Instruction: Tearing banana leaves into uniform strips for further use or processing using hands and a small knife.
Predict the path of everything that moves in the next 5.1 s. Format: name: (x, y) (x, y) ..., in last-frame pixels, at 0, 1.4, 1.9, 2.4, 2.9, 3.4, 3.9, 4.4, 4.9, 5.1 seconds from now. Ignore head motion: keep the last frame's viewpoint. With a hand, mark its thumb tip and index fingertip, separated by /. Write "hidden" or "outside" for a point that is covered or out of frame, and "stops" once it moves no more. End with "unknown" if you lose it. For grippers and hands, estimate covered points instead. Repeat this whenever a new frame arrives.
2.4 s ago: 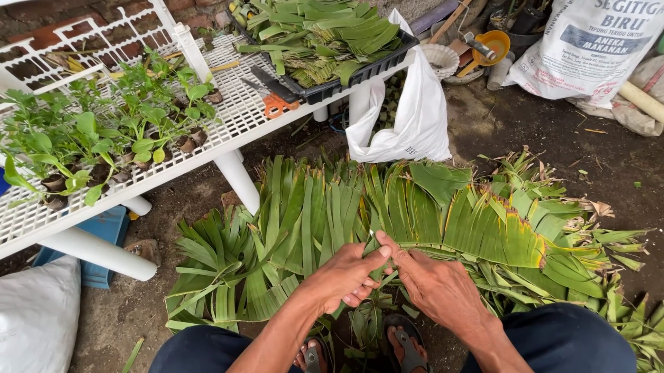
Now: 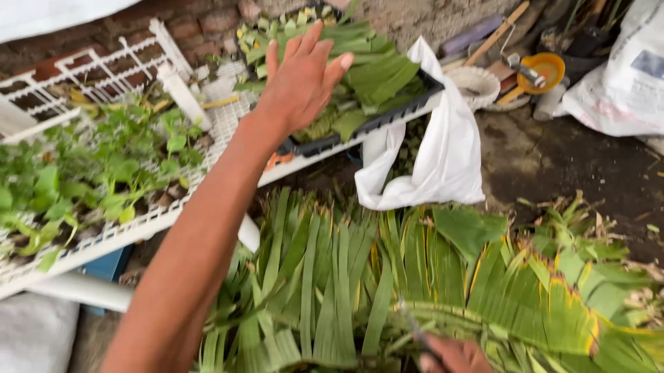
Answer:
split green banana leaf section: (330, 290) (330, 290) (330, 290) (360, 310) (352, 351) (363, 370) (350, 365) (355, 367) (361, 370) outside
left hand: (344, 64)/(327, 49) (243, 293)/(228, 281) (286, 324)/(275, 302) (347, 347)/(348, 367) (343, 335)/(342, 346) (349, 360)/(347, 347) (350, 355)/(331, 362) (352, 355)/(334, 363) (352, 356)/(340, 356) (353, 357)/(334, 364)
right hand: (423, 361)/(411, 337) (354, 282)/(357, 305) (374, 358)/(382, 369) (385, 334)/(386, 334) (386, 351)/(383, 338) (381, 362)/(377, 347) (375, 360)/(371, 348) (378, 362)/(374, 353) (379, 360)/(375, 351) (382, 360)/(378, 347)

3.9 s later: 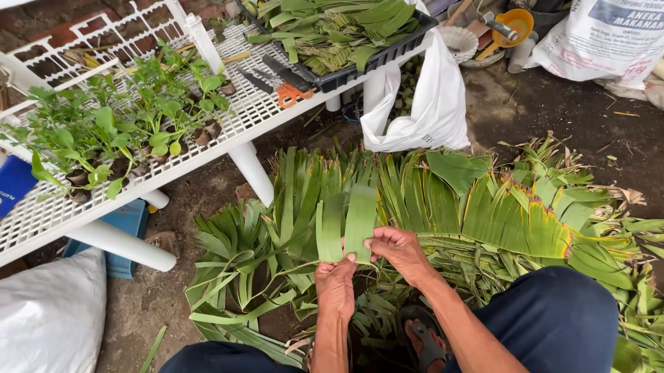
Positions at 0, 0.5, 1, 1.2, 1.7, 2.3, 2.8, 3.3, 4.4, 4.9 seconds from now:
split green banana leaf section: (344, 222) (348, 222) (349, 221) (350, 223) (351, 223) (353, 226) (353, 224) (337, 229) (344, 232) (351, 235)
bunch of long narrow banana leaf strips: hidden hidden hidden hidden hidden hidden hidden hidden (412, 210) (391, 226)
left hand: (349, 258)/(333, 267) (351, 258)/(337, 268) (350, 259)/(340, 261) (351, 260)/(336, 269) (351, 260)/(338, 268) (358, 260)/(349, 257) (362, 257)/(354, 243) (341, 252)/(337, 244) (351, 248)/(355, 265) (351, 251)/(357, 265)
right hand: (369, 247)/(364, 240) (371, 249)/(367, 244) (372, 246)/(368, 241) (374, 245)/(370, 237) (373, 248)/(369, 244) (375, 247)/(371, 243) (368, 238)/(368, 233) (481, 180)/(494, 196) (395, 237)/(391, 224) (370, 245)/(372, 242)

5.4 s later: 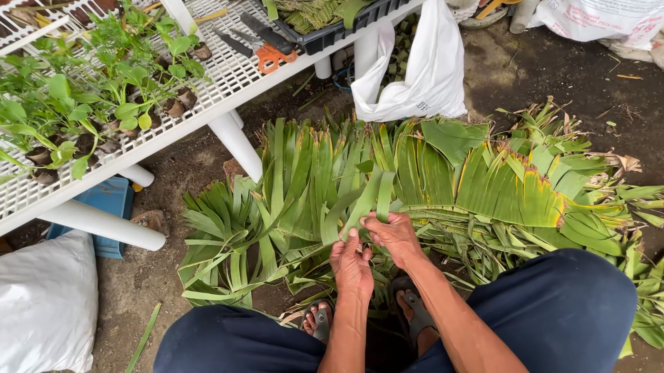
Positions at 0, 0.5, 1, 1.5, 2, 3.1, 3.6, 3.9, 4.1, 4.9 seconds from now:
split green banana leaf section: (342, 212) (342, 214) (344, 212) (321, 215) (314, 210) (317, 212) (346, 201) (350, 202) (348, 206) (340, 218)
bunch of long narrow banana leaf strips: (385, 195) (384, 195) (389, 197) (443, 199) (427, 191) (447, 193) (391, 205) (379, 207) (377, 206) (382, 203)
left hand: (350, 228)/(349, 240) (354, 230)/(352, 236) (354, 226)/(355, 236) (327, 228)/(336, 240) (319, 226)/(328, 232) (324, 234)/(325, 228) (340, 227)/(349, 217) (352, 224)/(358, 216) (349, 223)/(356, 212) (344, 230)/(352, 232)
right hand: (365, 222)/(365, 221) (364, 223)/(365, 222) (369, 219)/(370, 219) (493, 198)/(473, 201) (394, 198)/(391, 200) (413, 205)/(412, 198) (358, 238)/(362, 242) (354, 245)/(357, 243) (361, 248)/(362, 244) (372, 248)/(370, 245)

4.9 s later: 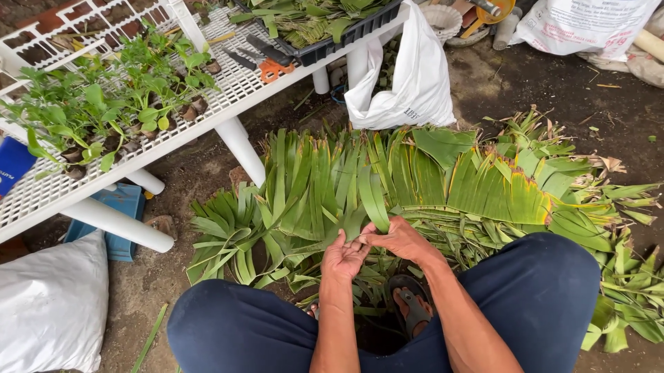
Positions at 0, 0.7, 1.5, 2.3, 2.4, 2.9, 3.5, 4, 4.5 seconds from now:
split green banana leaf section: (337, 220) (336, 213) (340, 207) stops
bunch of long narrow banana leaf strips: (373, 199) (406, 208) (393, 197) (399, 194) (397, 193) stops
left hand: (341, 231)/(349, 233) (338, 227)/(332, 224) (344, 223)/(338, 220) (351, 226)/(345, 220) (353, 227)/(346, 222) (351, 225)/(344, 219) (355, 228)/(345, 221) (357, 228)/(349, 224) (346, 223)/(346, 224)
right hand: (365, 240)/(363, 238) (391, 203)/(379, 220) (362, 219)/(363, 212) (365, 216)/(365, 211) (365, 216)/(365, 210) (364, 220)/(362, 216) (363, 221)/(363, 217) (363, 217)/(364, 211) (362, 217)/(365, 218)

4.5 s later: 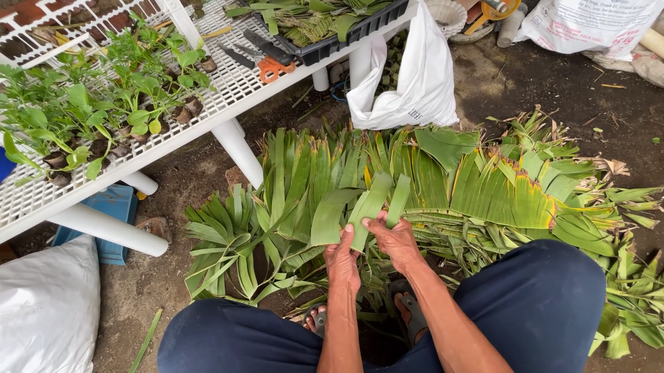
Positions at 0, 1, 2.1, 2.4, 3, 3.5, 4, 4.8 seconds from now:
bunch of long narrow banana leaf strips: (398, 199) (394, 200) (399, 198) (405, 200) (409, 200) (567, 179) (401, 204) (421, 202)
left hand: (349, 227)/(349, 228) (345, 225)/(344, 229) (356, 229)/(356, 224) (358, 229)/(357, 224) (362, 229)/(361, 226) (328, 231)/(327, 232) (348, 231)/(348, 236) (361, 227)/(369, 227)
right hand: (366, 223)/(369, 224) (364, 227)/(366, 231) (373, 223)/(378, 228) (375, 222)/(379, 228) (375, 218)/(380, 222) (538, 159)/(535, 162) (371, 217)/(376, 218) (409, 203)/(409, 206)

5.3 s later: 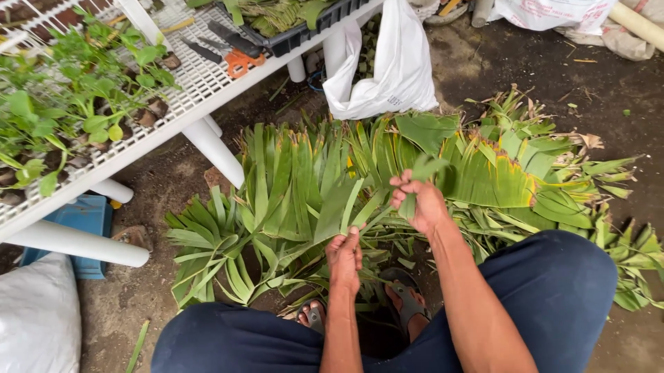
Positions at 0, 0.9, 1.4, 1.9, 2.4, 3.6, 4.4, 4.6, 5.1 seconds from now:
split green banana leaf section: (338, 212) (327, 216) (309, 213) (324, 216) (347, 217) (352, 203) (347, 204) (348, 207) (356, 209)
bunch of long narrow banana leaf strips: (417, 181) (404, 179) (545, 133) (616, 150) (406, 201) (397, 204) (410, 215) (434, 204) (393, 192)
left hand: (355, 227)/(360, 235) (331, 227)/(335, 236) (311, 227)/(319, 221) (335, 219)/(343, 215) (361, 226)/(370, 244) (344, 224)/(350, 217) (337, 227)/(337, 225) (337, 224)/(333, 216) (345, 226)/(342, 217)
right hand: (403, 186)/(405, 176) (399, 211)/(392, 208) (561, 114)/(564, 113) (527, 187)/(555, 213) (375, 215)/(387, 225) (372, 229)/(375, 229) (387, 211)/(368, 235) (410, 197)/(394, 211) (361, 218)/(368, 208)

